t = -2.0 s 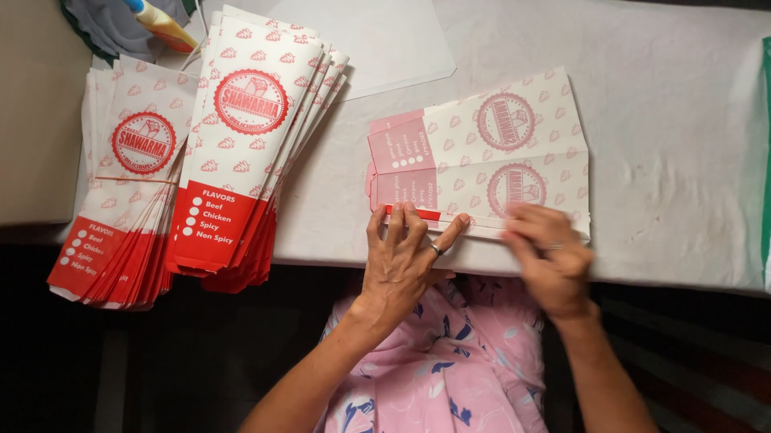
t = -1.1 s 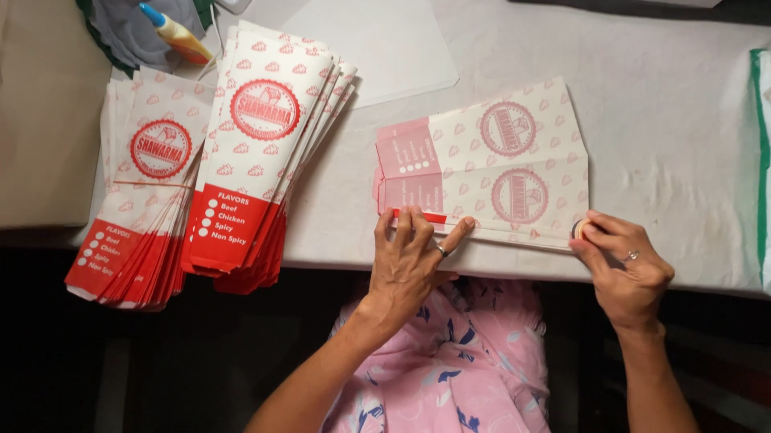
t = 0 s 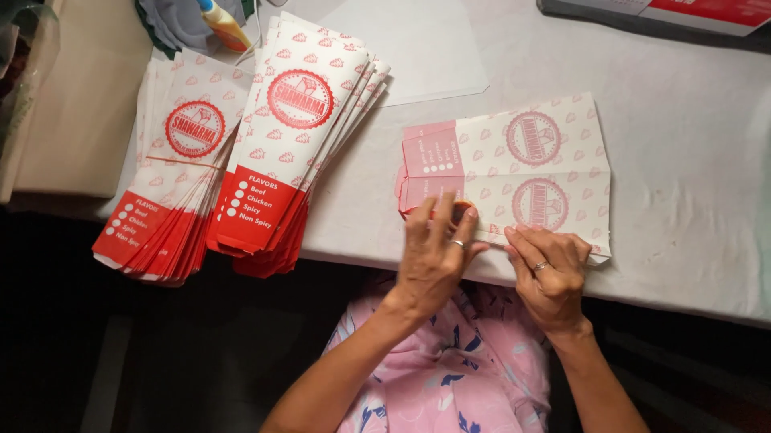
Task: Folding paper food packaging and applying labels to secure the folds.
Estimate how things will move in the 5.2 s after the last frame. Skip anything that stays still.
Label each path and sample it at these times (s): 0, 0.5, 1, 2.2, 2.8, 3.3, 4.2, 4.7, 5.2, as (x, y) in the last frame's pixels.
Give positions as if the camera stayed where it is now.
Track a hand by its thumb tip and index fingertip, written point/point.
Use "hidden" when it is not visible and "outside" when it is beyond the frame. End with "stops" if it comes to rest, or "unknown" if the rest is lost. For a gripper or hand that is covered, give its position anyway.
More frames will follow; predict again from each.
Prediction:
red and white shawarma wrapper: (512, 176) (516, 173) (518, 177) (518, 174) (521, 162) (512, 169) (516, 180) stops
small round orange cap: (459, 215) hidden hidden (374, 193) stops
left hand: (489, 239)/(476, 209) (393, 202)/(385, 190) (393, 194)/(390, 187) (475, 240)/(476, 226) (489, 244)/(482, 205) (495, 238)/(483, 200) (489, 233)/(482, 200) (487, 229)/(484, 201) (462, 194)/(463, 195)
right hand: (504, 246)/(506, 233) (507, 239)/(510, 230) (502, 243)/(510, 233) (509, 223)/(514, 222) (505, 202)/(507, 213) (518, 92)/(529, 100) (503, 196)/(512, 200) (487, 204)/(496, 208) (498, 205)/(500, 207)

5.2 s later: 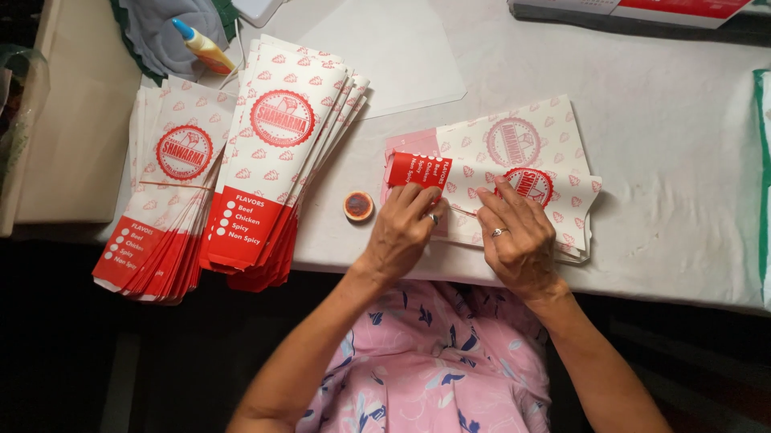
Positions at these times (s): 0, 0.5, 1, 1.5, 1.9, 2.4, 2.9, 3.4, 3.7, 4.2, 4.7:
small round orange cap: (358, 206) (358, 206) (358, 206) (358, 206) (358, 206) (358, 206) (352, 204) hidden hidden hidden (605, 179)
left hand: (443, 202)/(444, 204) (435, 204)/(430, 211) (439, 198)/(435, 204) (439, 212)/(445, 209) (451, 214)/(448, 214) (452, 224)/(471, 205) (500, 281)/(479, 231) (494, 287)/(485, 235) (492, 284)/(491, 237) (497, 289)/(495, 213) (497, 289)/(492, 213)
right hand: (478, 211)/(480, 213) (528, 231)/(528, 230) (539, 240)/(539, 238) (547, 231)/(550, 233) (549, 242)/(552, 241) (536, 257)/(537, 240) (340, 217)/(347, 212) (437, 181)/(431, 174) (388, 175)/(381, 166) (492, 186)/(488, 172) (591, 181)/(597, 169)

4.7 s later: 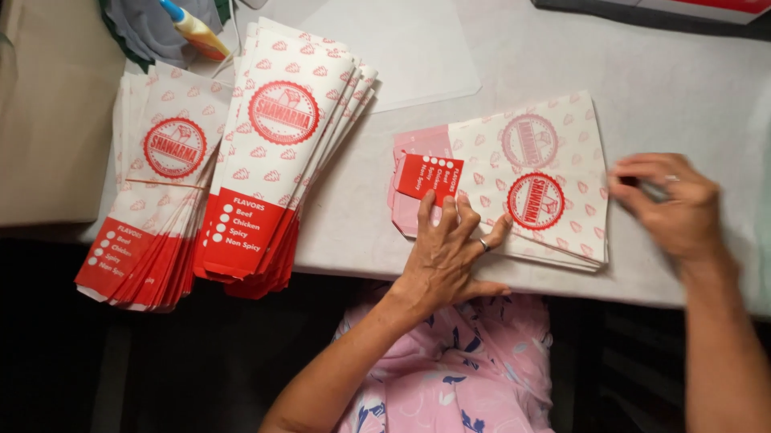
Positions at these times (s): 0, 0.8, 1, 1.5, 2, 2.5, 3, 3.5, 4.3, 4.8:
red and white shawarma wrapper: (506, 196) (514, 198) (515, 199) (515, 197) (510, 197) (505, 196) (511, 197) (509, 200) (266, 157) (266, 144)
small round orange cap: (626, 183) (654, 236) (662, 235) (662, 235) (630, 183) (636, 191) (643, 198) (648, 204) (651, 212) (676, 217)
left hand: (508, 295)/(506, 216) (515, 297)/(511, 216) (515, 280)/(512, 217) (511, 269)/(515, 216) (517, 262)/(526, 228) (514, 260)/(520, 227) (511, 260)/(504, 248) (495, 239)/(517, 221) (286, 150)/(233, 140) (318, 189)/(228, 124)
right hand: (610, 184)/(618, 172) (648, 232)/(646, 223) (583, 255)/(585, 249) (584, 252)/(583, 253) (597, 188)/(617, 171) (574, 189)/(584, 182) (396, 180)/(399, 167) (638, 206)/(653, 195) (642, 208)/(653, 200) (571, 240)/(573, 231)

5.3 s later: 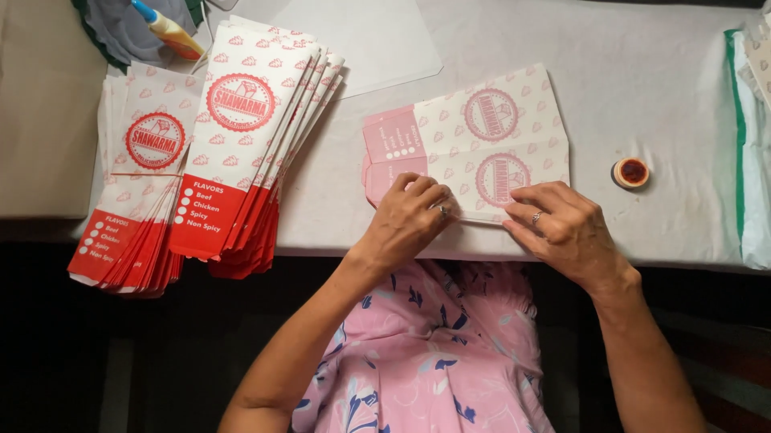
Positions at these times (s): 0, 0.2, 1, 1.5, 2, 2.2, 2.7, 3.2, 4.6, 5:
left hand: (457, 209)/(451, 206) (456, 209)/(450, 209) (398, 219)/(366, 142) (395, 218)/(371, 152) (395, 212)/(375, 166) (396, 213)/(376, 169) (398, 212)/(377, 183) (398, 212)/(377, 182) (401, 201)/(382, 176) (392, 205)/(381, 201)
right hand: (507, 218)/(509, 210) (504, 215)/(506, 207) (538, 246)/(571, 196) (539, 236)/(564, 205) (537, 238)/(565, 203) (511, 224)/(525, 203) (468, 217)/(471, 214) (471, 212)/(472, 212) (429, 205)/(436, 206) (430, 207)/(435, 209)

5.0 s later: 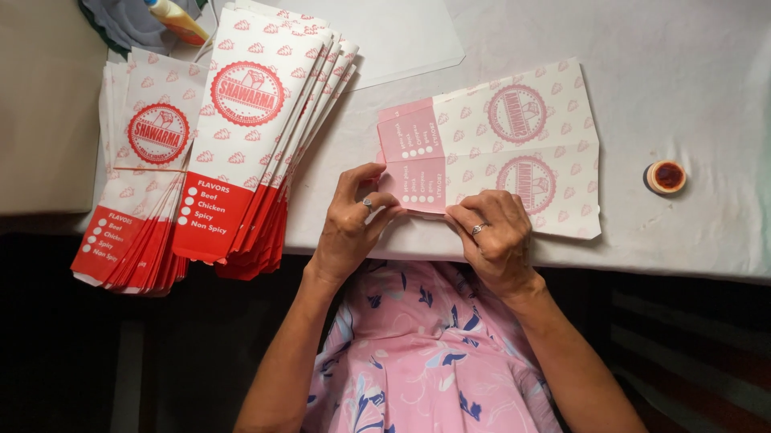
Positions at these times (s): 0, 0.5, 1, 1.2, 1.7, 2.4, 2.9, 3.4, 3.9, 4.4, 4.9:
left hand: (406, 207)/(394, 203) (401, 191)/(386, 197) (404, 190)/(385, 202) (402, 190)/(386, 202) (396, 189)/(372, 192) (423, 224)/(434, 198) (464, 253)/(467, 204) (469, 277)/(492, 208) (468, 276)/(494, 207) (469, 269)/(492, 207) (465, 271)/(491, 208)
right hand: (446, 211)/(452, 213) (448, 201)/(454, 203) (451, 201)/(456, 197) (450, 200)/(454, 198) (451, 199)/(458, 201) (485, 204)/(493, 212) (488, 208)/(497, 206) (521, 213)/(528, 212) (548, 219)/(553, 223) (555, 215)/(568, 210) (637, 178)/(663, 172)

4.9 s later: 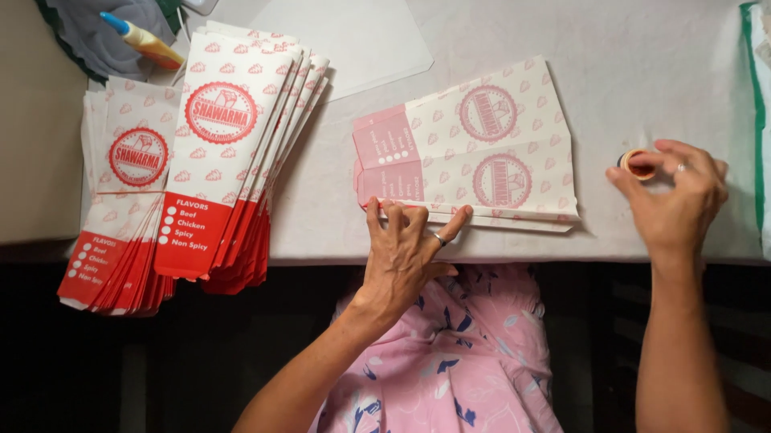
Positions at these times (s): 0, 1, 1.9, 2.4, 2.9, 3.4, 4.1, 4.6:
small round orange cap: (638, 165) (564, 227) (447, 215) (412, 207) hidden hidden (321, 195) (321, 195)
left hand: (452, 272)/(470, 208) (450, 272)/(467, 207) (453, 254)/(422, 195) (452, 239)/(428, 192) (369, 198)/(361, 180) (355, 190)/(347, 172) (374, 207)/(374, 211) (432, 235)/(428, 220)
right hand: (613, 169)/(637, 161) (543, 228)/(550, 218) (435, 231)/(450, 190) (460, 226)/(460, 216) (459, 221)/(461, 218) (456, 224)/(458, 214) (458, 215)/(462, 210) (458, 206)/(463, 208)

